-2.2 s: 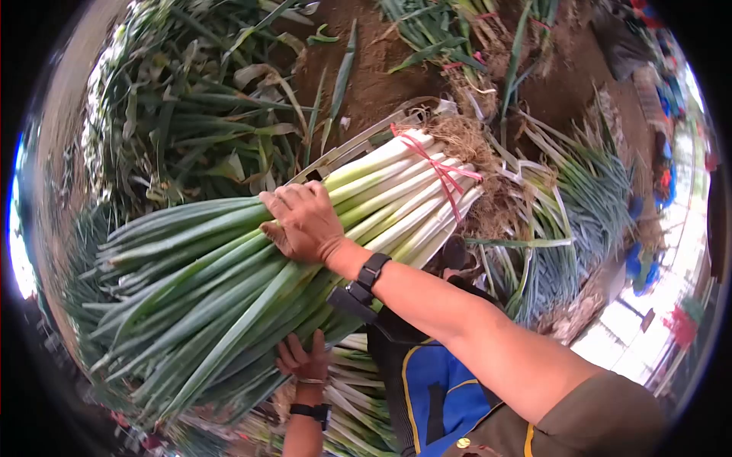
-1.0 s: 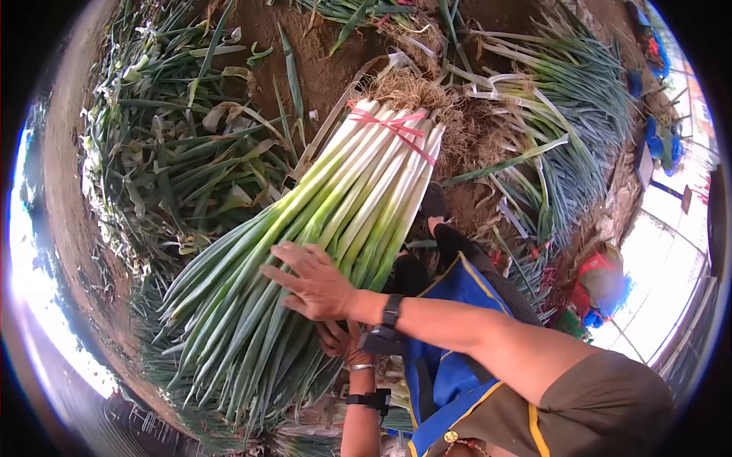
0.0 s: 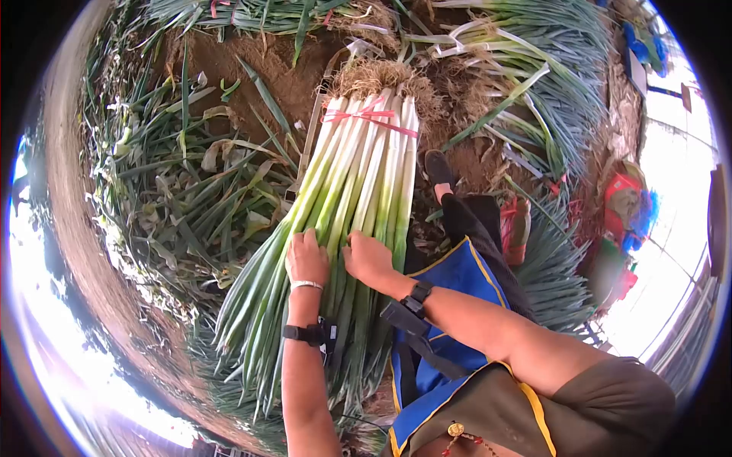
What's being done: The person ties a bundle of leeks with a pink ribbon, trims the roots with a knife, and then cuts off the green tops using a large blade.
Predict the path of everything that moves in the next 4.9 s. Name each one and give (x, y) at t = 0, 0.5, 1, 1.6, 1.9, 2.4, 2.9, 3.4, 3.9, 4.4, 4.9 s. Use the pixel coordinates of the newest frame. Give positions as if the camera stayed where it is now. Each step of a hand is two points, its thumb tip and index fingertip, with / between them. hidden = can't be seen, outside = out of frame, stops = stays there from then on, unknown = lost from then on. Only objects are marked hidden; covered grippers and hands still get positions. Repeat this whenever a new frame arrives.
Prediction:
left hand: (320, 247)/(313, 234) (328, 252)/(311, 244) (319, 254)/(308, 239) (316, 260)/(310, 242) (327, 275)/(322, 252) (345, 248)/(326, 244) (339, 244)/(329, 244) (339, 230)/(331, 229) (343, 226)/(332, 224) (346, 276)/(329, 254) (383, 273)/(374, 266)
right hand: (347, 249)/(354, 243) (344, 261)/(354, 254) (335, 255)/(347, 263) (335, 260)/(344, 274) (336, 260)/(345, 272) (342, 263)/(348, 273) (343, 265)/(348, 275) (344, 265)/(347, 276) (342, 266)/(348, 276) (379, 261)/(381, 261) (377, 247)/(389, 252)

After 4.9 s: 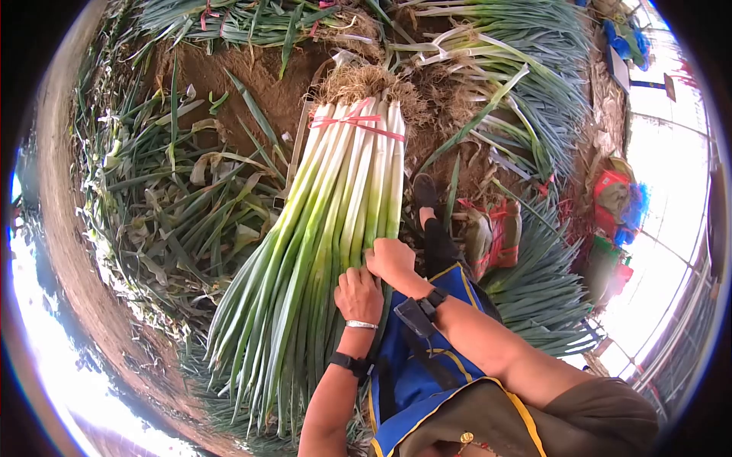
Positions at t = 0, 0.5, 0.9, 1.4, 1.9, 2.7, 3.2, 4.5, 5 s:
bundle of leeks tied with pink ribbon: (329, 242) (329, 239) (325, 240) (321, 236) (334, 227) (334, 222) (342, 206) (345, 187) (343, 185)
left hand: (375, 278)/(366, 271) (376, 287)/(369, 289) (340, 273)/(336, 271) (301, 268)/(281, 250) (295, 271)/(268, 255) (303, 249)/(270, 235) (344, 140)/(326, 119) (347, 130)/(331, 103) (345, 130)/(332, 102)
right hand: (368, 252)/(380, 257) (369, 261)/(378, 267) (360, 249)/(378, 254) (322, 206)/(319, 176) (381, 225)/(405, 196) (375, 187)/(413, 155) (354, 140)/(392, 102) (367, 109)/(396, 75) (370, 110)/(383, 79)

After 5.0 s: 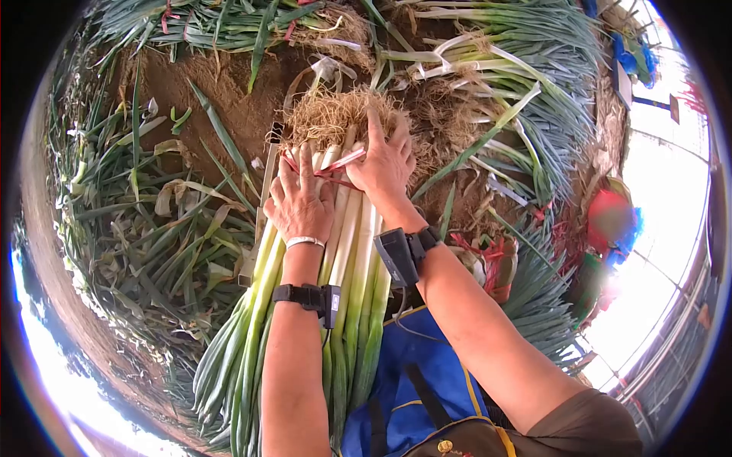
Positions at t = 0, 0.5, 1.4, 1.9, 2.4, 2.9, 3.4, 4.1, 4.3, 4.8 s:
bundle of leeks tied with pink ribbon: (320, 263) (310, 274) (296, 287) (305, 280) (311, 281) (316, 280) (317, 280) (324, 290) stops
left hand: (321, 185)/(303, 148) (340, 220)/(319, 200) (346, 240)/(333, 219) (324, 268)/(321, 246) (328, 266)/(311, 248) (324, 261)/(309, 250) (316, 257)/(306, 249) (328, 306)/(307, 277) (317, 331)/(301, 306) (303, 323)/(297, 302)
right hand: (355, 158)/(374, 114) (354, 157)/(362, 118) (352, 152)/(363, 119) (352, 151)/(362, 120) (351, 151)/(363, 119) (353, 147)/(363, 119) (349, 149)/(363, 119) stops

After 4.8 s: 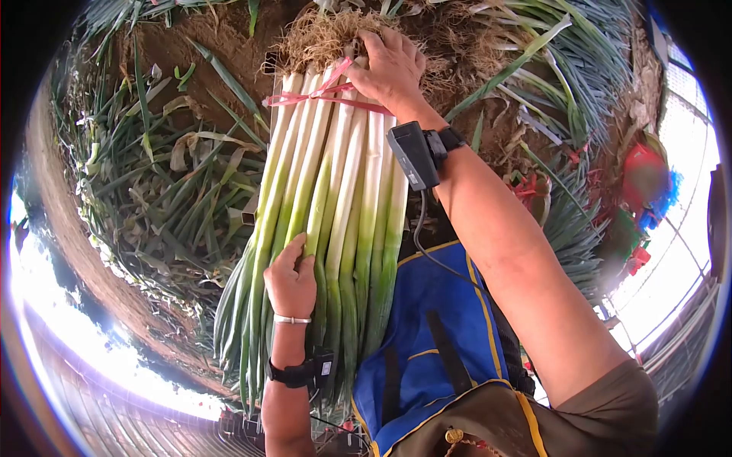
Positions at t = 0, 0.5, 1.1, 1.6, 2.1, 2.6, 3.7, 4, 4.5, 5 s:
bundle of leeks tied with pink ribbon: (324, 219) (319, 231) (306, 241) (299, 249) (270, 306) (277, 358) (310, 340) (304, 355) (296, 350) (291, 344)
left hand: (309, 260)/(302, 237) (309, 254)/(304, 233) (322, 298)/(310, 284) (316, 294)/(313, 280) (341, 338)/(315, 327) (428, 344)/(414, 330) (374, 350)/(368, 326) (365, 375)/(360, 349) (352, 361)/(359, 341) (384, 342)/(363, 344)
right hand: (345, 65)/(361, 33) (287, 197)/(269, 145) (282, 209)/(268, 166) (283, 209)/(268, 168) (272, 319)/(246, 286) (234, 339)/(209, 318) (229, 337)/(242, 322) (243, 343)/(242, 331) (260, 363)/(249, 337) (226, 343)/(239, 331)

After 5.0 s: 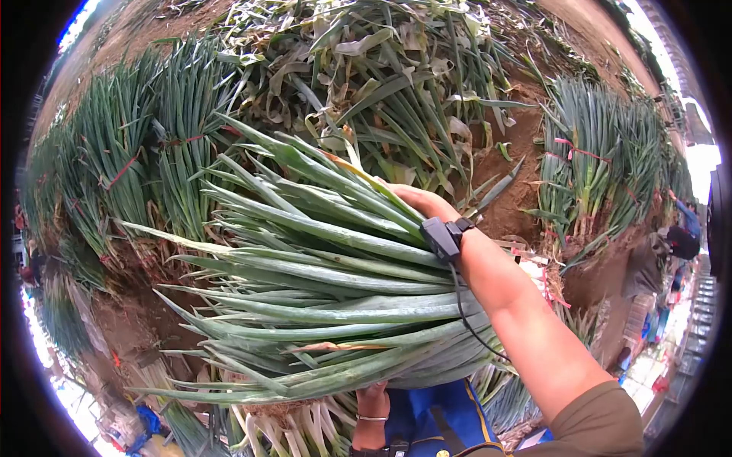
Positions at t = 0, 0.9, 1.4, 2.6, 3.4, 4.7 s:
bundle of leeks tied with pink ribbon: (360, 280) (372, 295) (390, 302) (397, 292) (431, 283) (396, 285)
left hand: (380, 385)/(384, 368) (383, 379)/(366, 361) (379, 380)/(369, 363) (329, 369)/(316, 372) (381, 405)/(377, 407) (415, 240)/(402, 228)
right hand: (385, 175)/(369, 191) (389, 223)/(391, 216) (399, 251)/(401, 233) (344, 274)/(346, 238) (355, 257)/(350, 232) (414, 225)/(413, 220)

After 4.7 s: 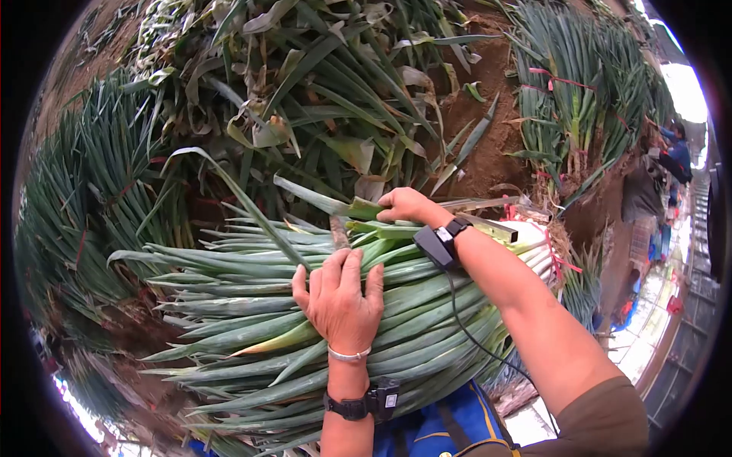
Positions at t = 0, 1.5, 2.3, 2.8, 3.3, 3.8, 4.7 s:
bundle of leeks tied with pink ribbon: (372, 308) (364, 313) (363, 308) (366, 312) (376, 300) (402, 281) (435, 287)
left hand: (377, 267)/(357, 255) (367, 263)/(350, 253) (365, 261)/(351, 252) (363, 262)/(353, 253) (358, 262)/(352, 253) (346, 262)/(321, 249) (425, 279)/(421, 251)
right hand: (381, 218)/(380, 209) (329, 170)/(329, 176) (304, 162)/(315, 160) (304, 157)/(306, 167) (356, 213)/(351, 218) (320, 247)/(310, 250) (314, 267)/(316, 262)

